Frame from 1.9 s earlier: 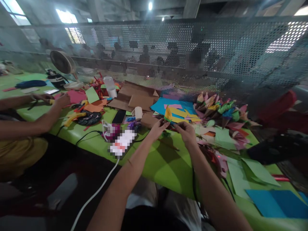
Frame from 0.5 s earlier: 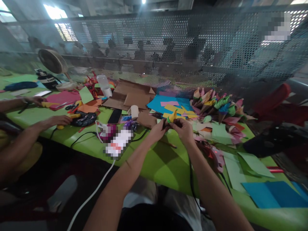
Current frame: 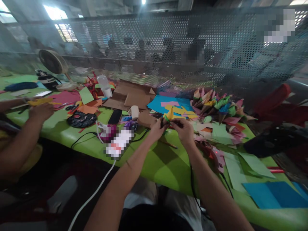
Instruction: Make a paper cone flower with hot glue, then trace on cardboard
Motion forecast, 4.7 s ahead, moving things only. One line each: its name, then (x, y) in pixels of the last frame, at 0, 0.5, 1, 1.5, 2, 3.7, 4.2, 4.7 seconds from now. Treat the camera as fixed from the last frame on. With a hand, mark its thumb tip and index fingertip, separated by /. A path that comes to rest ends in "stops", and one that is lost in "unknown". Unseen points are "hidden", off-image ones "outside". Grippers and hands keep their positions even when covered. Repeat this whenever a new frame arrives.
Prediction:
yellow paper cone flower: (169, 117) (169, 117) (160, 113) stops
left hand: (168, 125)/(166, 120) (169, 125)/(166, 121) (165, 121)/(160, 120) (164, 123)/(159, 122) (164, 123)/(158, 122) unknown
right hand: (171, 122)/(171, 122) (172, 122)/(173, 122) (160, 132)/(161, 128) (159, 132)/(160, 127) (158, 132)/(159, 121) (159, 131)/(160, 127) (158, 131)/(159, 127) (160, 131)/(160, 126)

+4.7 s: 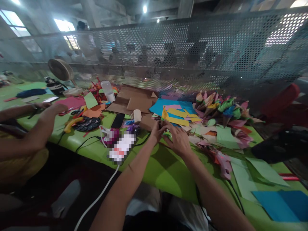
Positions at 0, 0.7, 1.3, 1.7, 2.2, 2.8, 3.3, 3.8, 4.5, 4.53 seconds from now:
yellow paper cone flower: (164, 116) (166, 118) (174, 122) (175, 122) (164, 116) (163, 114) (162, 114) (168, 116) (170, 118) (170, 118)
right hand: (163, 135)/(163, 130) (178, 125)/(175, 126) (178, 125)/(176, 125) (180, 124)/(179, 125) (180, 123)/(176, 123) (173, 126)/(171, 126) (175, 125)/(174, 127) (174, 125)/(176, 125) (177, 124)/(180, 125) (176, 125)/(179, 125)

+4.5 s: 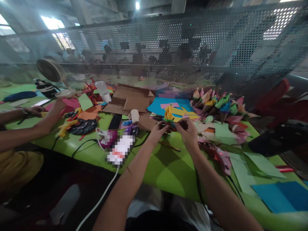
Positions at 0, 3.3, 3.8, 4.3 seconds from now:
yellow paper cone flower: (168, 117) hidden hidden (179, 114)
left hand: (171, 126)/(169, 124) (182, 131)/(189, 128) (179, 128)/(185, 128) (176, 124)/(176, 129)

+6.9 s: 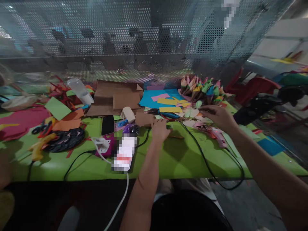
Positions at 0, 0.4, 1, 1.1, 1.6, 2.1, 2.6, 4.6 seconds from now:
green ribbon bundle: hidden (173, 118) (178, 121) (178, 121) (179, 123) (180, 125) (181, 126) (120, 130)
creased brown cardboard rectangle: (145, 119) (145, 119) (145, 119) (145, 119) (145, 119) (145, 119) (145, 119) (150, 114)
left hand: (171, 127)/(168, 123) (174, 122)/(173, 119) (178, 121)/(178, 118) (177, 121)/(178, 120) (176, 120)/(177, 122) (180, 124)/(181, 124) (181, 125)/(181, 125) (178, 127)/(178, 129)
right hand: (201, 112)/(198, 110) (184, 118)/(182, 113) (182, 121)/(182, 117) (181, 121)/(182, 117) (183, 121)/(184, 120) (183, 124)/(184, 124) (185, 126)/(186, 125) (153, 115)/(152, 112)

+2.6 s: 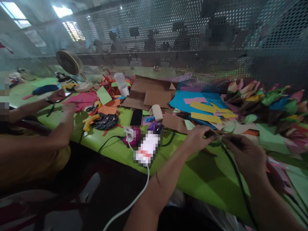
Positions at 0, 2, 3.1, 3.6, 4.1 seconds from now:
green ribbon bundle: (216, 138) (146, 123) stops
creased brown cardboard rectangle: (175, 123) (179, 116) outside (301, 136) outside
left hand: (217, 138)/(216, 137) (211, 138)/(211, 141) (193, 129)/(191, 124) (202, 131)/(209, 122) (205, 121)/(206, 117)
right hand: (222, 140)/(224, 139) (183, 117)/(181, 114) (299, 127)/(293, 125) outside/(297, 136) outside

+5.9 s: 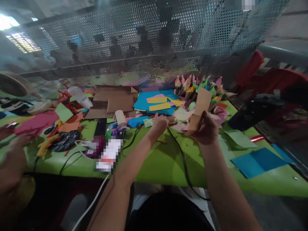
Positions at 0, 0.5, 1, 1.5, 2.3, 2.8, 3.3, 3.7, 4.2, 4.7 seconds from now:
creased brown cardboard rectangle: (199, 111) (189, 115) (154, 117) (146, 118) stops
small brown cardboard square: (169, 120) (159, 112) (137, 135) (150, 149) (152, 149) (152, 145) (156, 149) (159, 154) (154, 142) (158, 144)
pencil: (161, 141) (161, 141) (161, 141) (161, 141) (179, 147) (181, 152) (179, 147) (176, 147) (173, 138) (171, 134)
left hand: (166, 122)/(167, 126) (152, 112)/(154, 113) (131, 144)/(133, 140) (149, 163)/(150, 155) (151, 163)/(153, 151) (146, 149)/(148, 148) (148, 150)/(146, 153) (151, 152)/(152, 143) (150, 147)/(145, 147) (147, 150)/(143, 145)
right hand: (202, 112)/(199, 111) (193, 114)/(195, 112) (156, 114)/(157, 113) (157, 131)/(155, 129) (181, 153)/(176, 145) (182, 152)/(182, 151) (166, 149)/(170, 144) (166, 149)/(165, 146) (165, 140)/(169, 135) (165, 139)/(165, 133)

